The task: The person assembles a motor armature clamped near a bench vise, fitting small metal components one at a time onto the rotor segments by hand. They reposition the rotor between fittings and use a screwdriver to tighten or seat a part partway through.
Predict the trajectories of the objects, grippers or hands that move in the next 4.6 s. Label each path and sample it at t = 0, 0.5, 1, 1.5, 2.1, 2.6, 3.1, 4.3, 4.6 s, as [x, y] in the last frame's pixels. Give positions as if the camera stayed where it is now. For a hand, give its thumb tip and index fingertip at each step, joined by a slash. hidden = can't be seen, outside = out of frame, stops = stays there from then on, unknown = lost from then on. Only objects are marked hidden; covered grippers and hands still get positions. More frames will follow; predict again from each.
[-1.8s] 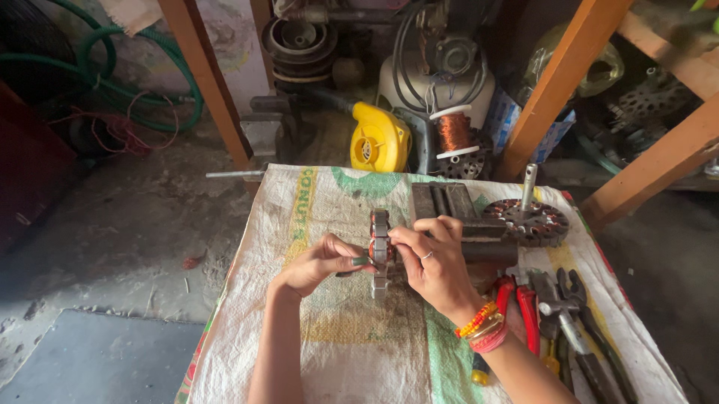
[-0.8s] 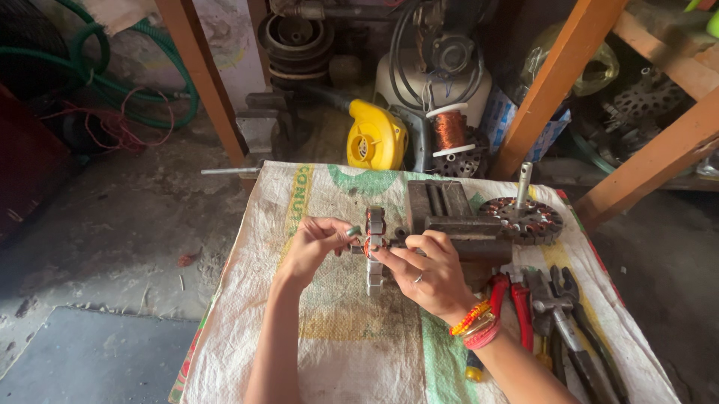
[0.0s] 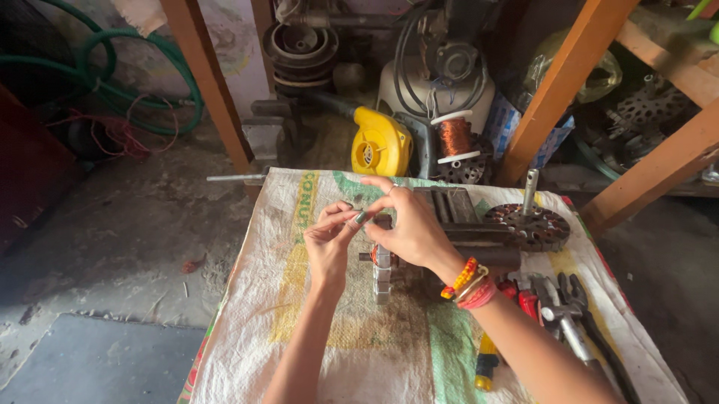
thin copper wire strand: [364, 219] [375, 220] [382, 244] [381, 264] [366, 256] [363, 224] [362, 223] [369, 238] [379, 255]
left hand: [360, 221]/[357, 212] [358, 227]/[361, 225] [364, 246]/[370, 238] [360, 266]/[361, 254] [352, 260]/[358, 245] [356, 220]/[351, 214] [354, 219]/[350, 216] [342, 220]/[347, 218] [362, 247]/[366, 239]
right hand: [364, 225]/[364, 202] [394, 219]/[390, 174] [405, 249]/[396, 217] [408, 263]/[409, 252] [401, 264]/[404, 259] [369, 240]/[373, 202] [370, 221]/[358, 193] [420, 255]/[402, 216] [404, 278]/[396, 257]

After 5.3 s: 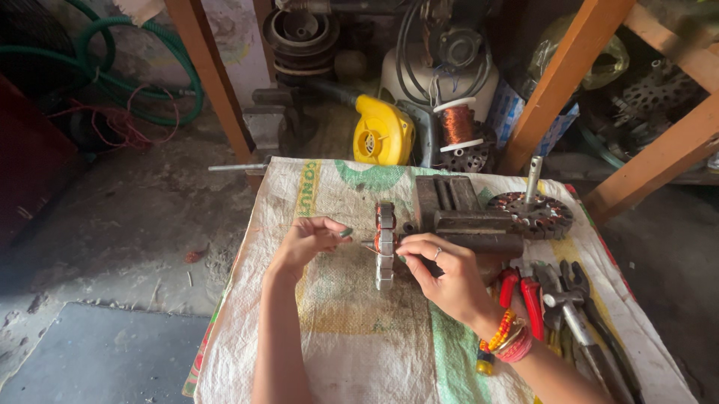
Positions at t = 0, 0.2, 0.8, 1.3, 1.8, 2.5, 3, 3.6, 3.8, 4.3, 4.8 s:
thin copper wire strand: [366, 246] [349, 233] [344, 212] [378, 228] [381, 246] [372, 243] [365, 215] [364, 206] [375, 193] [394, 226] [384, 252]
left hand: [344, 235]/[345, 231] [324, 216]/[323, 212] [321, 198]/[320, 191] [366, 239]/[366, 234] [364, 253]/[368, 243] [359, 242]/[358, 234] [355, 210]/[350, 199] [344, 204]/[345, 199] [338, 206]/[339, 195] [367, 226]/[368, 199] [364, 248]/[368, 240]
right hand: [407, 257]/[404, 249] [419, 242]/[410, 238] [359, 221]/[355, 191] [394, 221]/[390, 208] [407, 239]/[399, 213] [401, 255]/[394, 242] [369, 230]/[366, 184] [383, 182]/[367, 160] [413, 161]/[410, 152] [438, 226]/[429, 220] [426, 261]/[420, 255]

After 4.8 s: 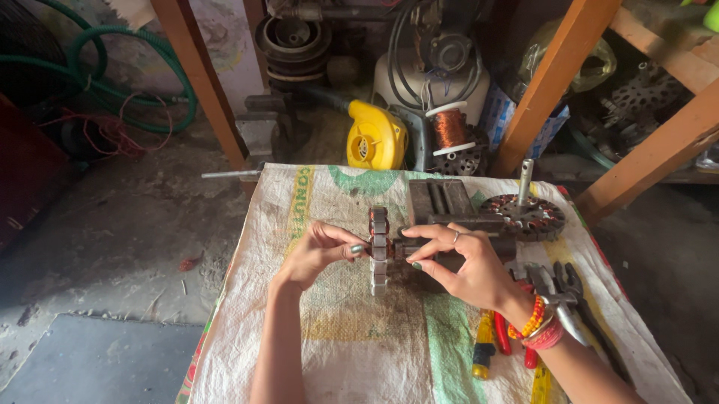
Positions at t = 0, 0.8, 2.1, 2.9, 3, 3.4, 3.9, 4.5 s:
yellow and black screwdriver: [484, 337] [484, 337] [483, 337] [626, 204] [597, 181] [467, 177] [397, 152] [399, 154]
thin copper wire strand: [380, 256] [368, 251] [342, 239] [357, 234] [361, 234] [367, 248] [360, 229] [358, 226]
left hand: [359, 253]/[364, 245] [341, 215]/[345, 233] [298, 205]/[310, 213] [346, 218]/[345, 213] [357, 230]/[352, 220] [361, 250]/[355, 236] [346, 223]/[338, 214] [341, 215]/[341, 196]
right hand: [422, 265]/[415, 259] [406, 276]/[399, 257] [499, 326]/[467, 314] [605, 195]/[588, 190] [606, 169]/[575, 172] [464, 172]/[451, 178] [387, 164]/[381, 163] [389, 158]/[380, 164]

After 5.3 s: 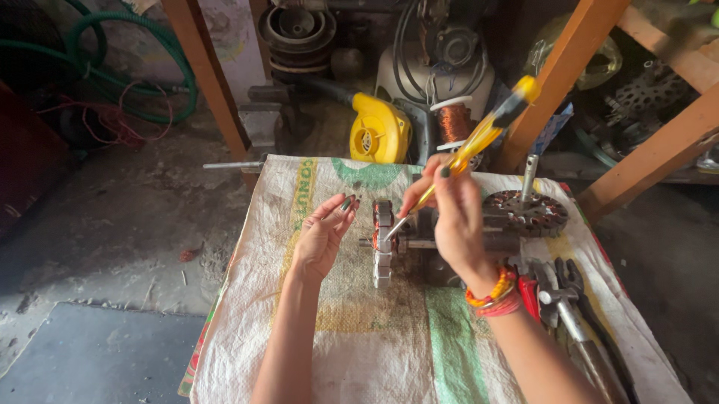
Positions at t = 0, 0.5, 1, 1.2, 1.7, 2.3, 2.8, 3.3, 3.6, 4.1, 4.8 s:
yellow and black screwdriver: [470, 151] [465, 166] [473, 172] [471, 177] [469, 188] [505, 186] [454, 183] [440, 192] [450, 199] [558, 142] [535, 291]
thin copper wire strand: [363, 219] [364, 218] [364, 218] [363, 219] [369, 217] [366, 236] [361, 227] [363, 225] stops
left hand: [345, 210]/[344, 197] [346, 211]/[345, 197] [348, 213]/[345, 199] [347, 212]/[346, 199] [352, 212]/[355, 199] [352, 227]/[354, 224] [346, 215]/[345, 212] [349, 215]/[348, 212] [350, 211]/[351, 208] stops
right hand: [446, 168]/[427, 175] [435, 188]/[419, 188] [438, 194]/[431, 191] [434, 198]/[428, 196] [431, 209]/[427, 204] [458, 199]/[456, 195] [417, 207]/[407, 210] [406, 215]/[402, 212] [413, 219]/[408, 217] [532, 167]/[530, 164] [405, 231]/[397, 214]

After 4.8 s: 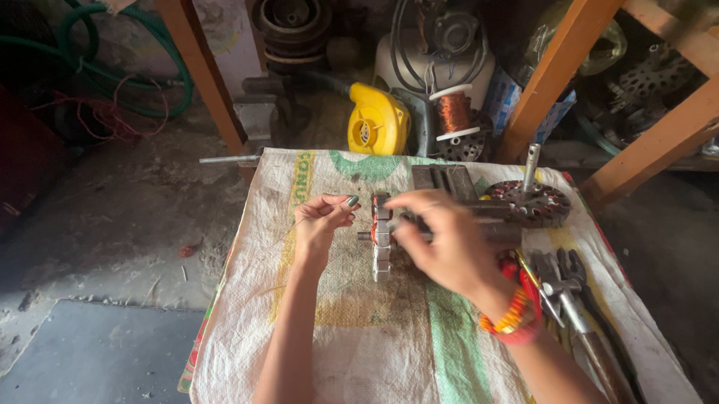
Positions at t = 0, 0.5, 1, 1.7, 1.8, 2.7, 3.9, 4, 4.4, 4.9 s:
thin copper wire strand: [364, 213] [355, 207] [361, 201] [377, 218] [377, 218] [378, 224] hidden hidden hidden hidden
left hand: [349, 202]/[349, 199] [347, 201]/[344, 199] [351, 204]/[355, 200] [352, 215]/[356, 215] [351, 215]/[355, 216] [369, 228]/[368, 224] [368, 225]/[367, 196] [369, 222]/[370, 186] [358, 223]/[363, 189] [365, 217]/[365, 199]
right hand: [405, 224]/[397, 207] [362, 223]/[367, 209] [372, 200]/[368, 191] [399, 216]/[400, 211] [398, 217]/[397, 216] [406, 238]/[398, 222] [412, 250]/[399, 251] [411, 248]/[397, 248] [413, 210]/[403, 203] [423, 245]/[450, 196]

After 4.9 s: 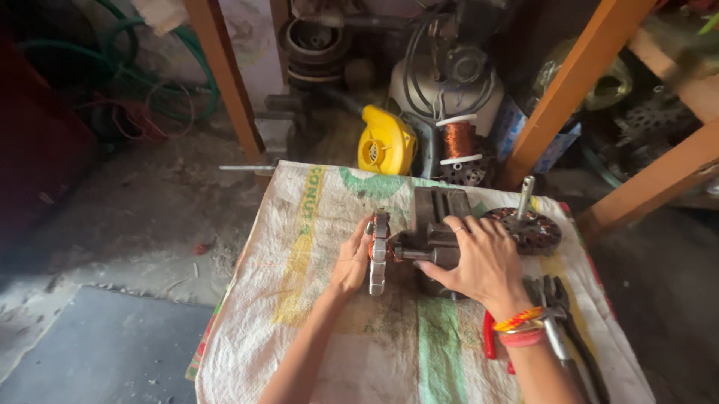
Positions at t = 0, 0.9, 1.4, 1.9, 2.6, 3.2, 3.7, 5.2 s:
yellow and black screwdriver: [523, 307] [523, 307] [523, 307] [523, 307] [523, 307] [523, 307] [523, 307] [610, 184]
left hand: [369, 230]/[371, 212] [374, 226]/[378, 214] [368, 225]/[372, 200] [370, 220]/[379, 212] [355, 249]/[354, 234] [358, 246]/[363, 241] [354, 240]/[357, 241] [360, 226]/[361, 229]
right hand: [422, 261]/[451, 216] [430, 253]/[459, 222] [427, 249]/[455, 221] [425, 245]/[455, 216] [420, 245]/[429, 218] [398, 255]/[395, 250] [397, 258]/[393, 252] [558, 220]/[551, 218]

